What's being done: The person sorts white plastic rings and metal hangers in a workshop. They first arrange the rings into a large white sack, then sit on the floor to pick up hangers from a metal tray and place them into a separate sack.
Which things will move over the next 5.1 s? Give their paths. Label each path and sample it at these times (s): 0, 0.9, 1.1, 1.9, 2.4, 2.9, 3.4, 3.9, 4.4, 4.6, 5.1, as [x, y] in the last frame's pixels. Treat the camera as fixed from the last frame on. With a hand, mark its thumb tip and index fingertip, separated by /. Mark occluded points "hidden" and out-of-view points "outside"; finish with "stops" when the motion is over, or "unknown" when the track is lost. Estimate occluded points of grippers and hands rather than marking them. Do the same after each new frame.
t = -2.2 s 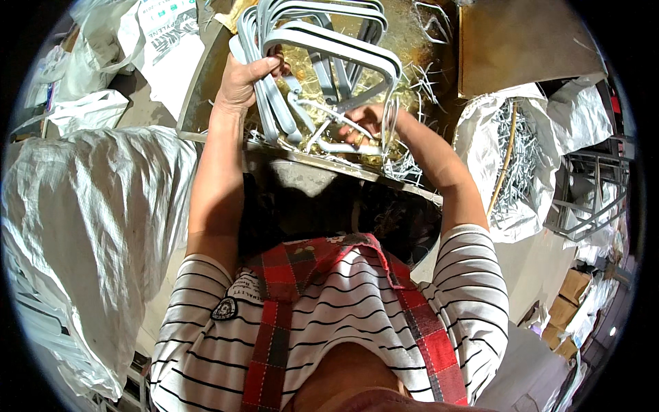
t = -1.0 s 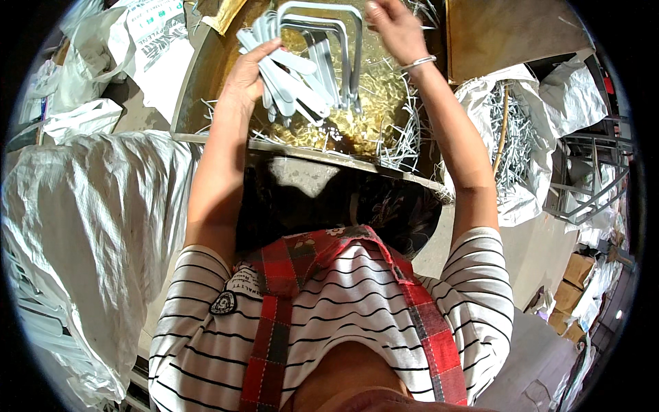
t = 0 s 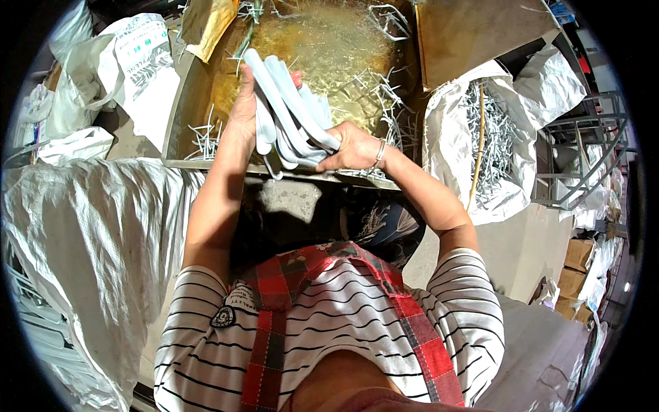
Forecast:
bundle of gray plastic handles: [288, 113] [302, 117] [300, 124] [281, 121] [347, 91] [333, 124] [349, 55] outside [16, 208] [25, 240] [38, 300]
left hand: [250, 66]/[288, 69] [242, 87]/[279, 77] [267, 75]/[307, 66] [213, 68]/[289, 28] [227, 77]/[240, 77] [237, 78]/[249, 80] [218, 99]/[229, 94] outside unknown
right hand: [320, 168]/[316, 149] [334, 96]/[315, 104] [326, 97]/[300, 106] [313, 108]/[297, 110] [364, 95]/[378, 82] [351, 112]/[360, 109] [379, 59]/[385, 61] outside unknown

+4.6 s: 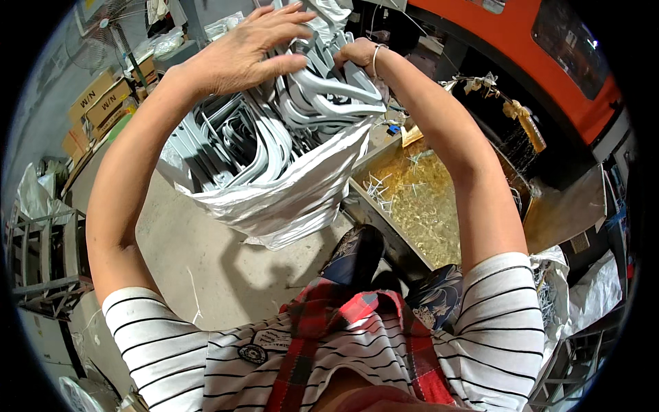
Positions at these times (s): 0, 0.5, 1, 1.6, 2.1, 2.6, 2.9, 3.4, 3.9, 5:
bundle of gray plastic handles: [324, 77] [325, 93] [322, 90] [311, 76] hidden hidden hidden hidden hidden hidden
bunch of thin plastic scraps: [476, 258] [476, 258] [476, 258] [476, 258] [476, 258] [476, 258] [476, 258] [476, 258] [489, 244] [572, 239]
left hand: [301, 62]/[304, 34] [300, 101]/[275, 77] [316, 112]/[307, 95] [289, 54]/[293, 36] [309, 52]/[309, 18] unknown
right hand: [332, 63]/[335, 65] [380, 124]/[391, 109] [387, 63]/[385, 63] [343, 26]/[353, 26] [468, 99]/[476, 110] [490, 230]/[493, 231] [474, 278]/[466, 288] [468, 285]/[461, 307] [478, 283]/[459, 286] [551, 262]/[539, 254]

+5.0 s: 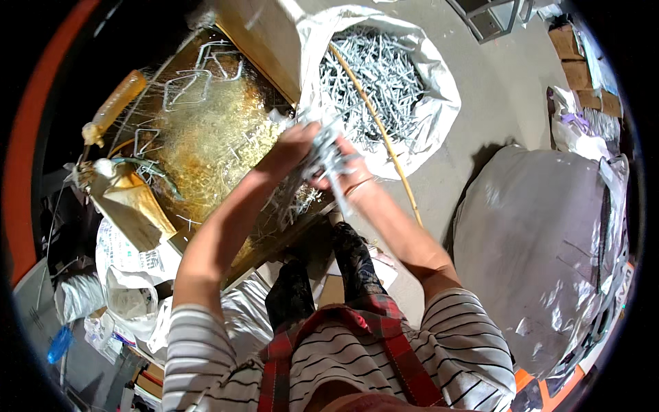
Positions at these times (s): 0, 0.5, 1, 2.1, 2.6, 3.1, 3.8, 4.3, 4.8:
gray woven sack strap: hidden hidden hidden [598, 237] [598, 237] [598, 237] [623, 245] [620, 252] hidden
left hand: [320, 132]/[326, 133] [344, 145]/[337, 148] [394, 122]/[368, 104] [483, 166]/[478, 171] [580, 191]/[568, 193] [600, 193]/[591, 192] unknown
right hand: [336, 133]/[316, 140] [430, 151]/[423, 156] [439, 249]/[432, 255] [511, 287]/[504, 287] [506, 305]/[499, 307] [469, 342]/[463, 342] [515, 384]/[515, 383] [582, 368]/[584, 368] [595, 341]/[594, 343]

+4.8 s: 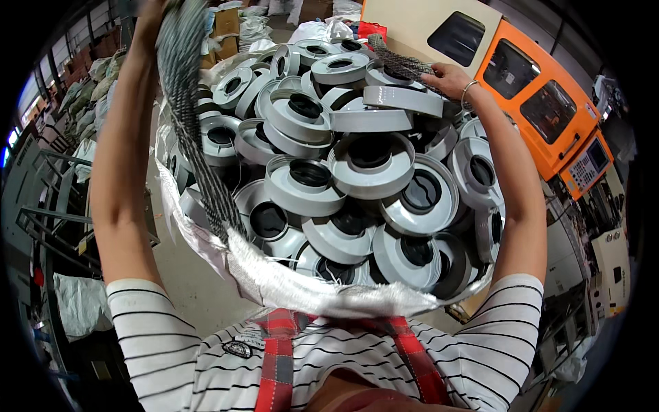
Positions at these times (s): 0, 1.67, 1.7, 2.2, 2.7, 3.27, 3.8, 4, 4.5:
gray woven sack strap: [182, 67] [144, 169] [151, 161] [203, 86] [160, 99] [237, 96] [253, 105] stops
gray woven sack strap: [412, 67] [423, 78] [423, 78] [423, 78] [423, 78] [423, 78] [448, 96] [448, 97] [467, 100]
round gray lid with black center: [404, 100] [323, 108] [321, 108] [339, 95] [315, 99] [314, 87] stops
round gray lid with black center: [300, 113] [300, 113] [300, 113] [259, 104] [243, 65] stops
left hand: [177, 3]/outside [113, 12]/[154, 5] [120, 8]/[161, 4] outside [155, 3]/outside [196, 95]/[196, 82] [239, 100]/[225, 75] [232, 100]/[216, 78] [229, 131]/[232, 115]
right hand: [425, 79]/[433, 73] [333, 86]/[332, 86] [325, 90]/[326, 87] [266, 119]/[276, 101] [301, 82]/[316, 60] [308, 58]/[319, 47] [368, 82]/[362, 60] [367, 79]/[362, 62] [447, 67]/[457, 71]

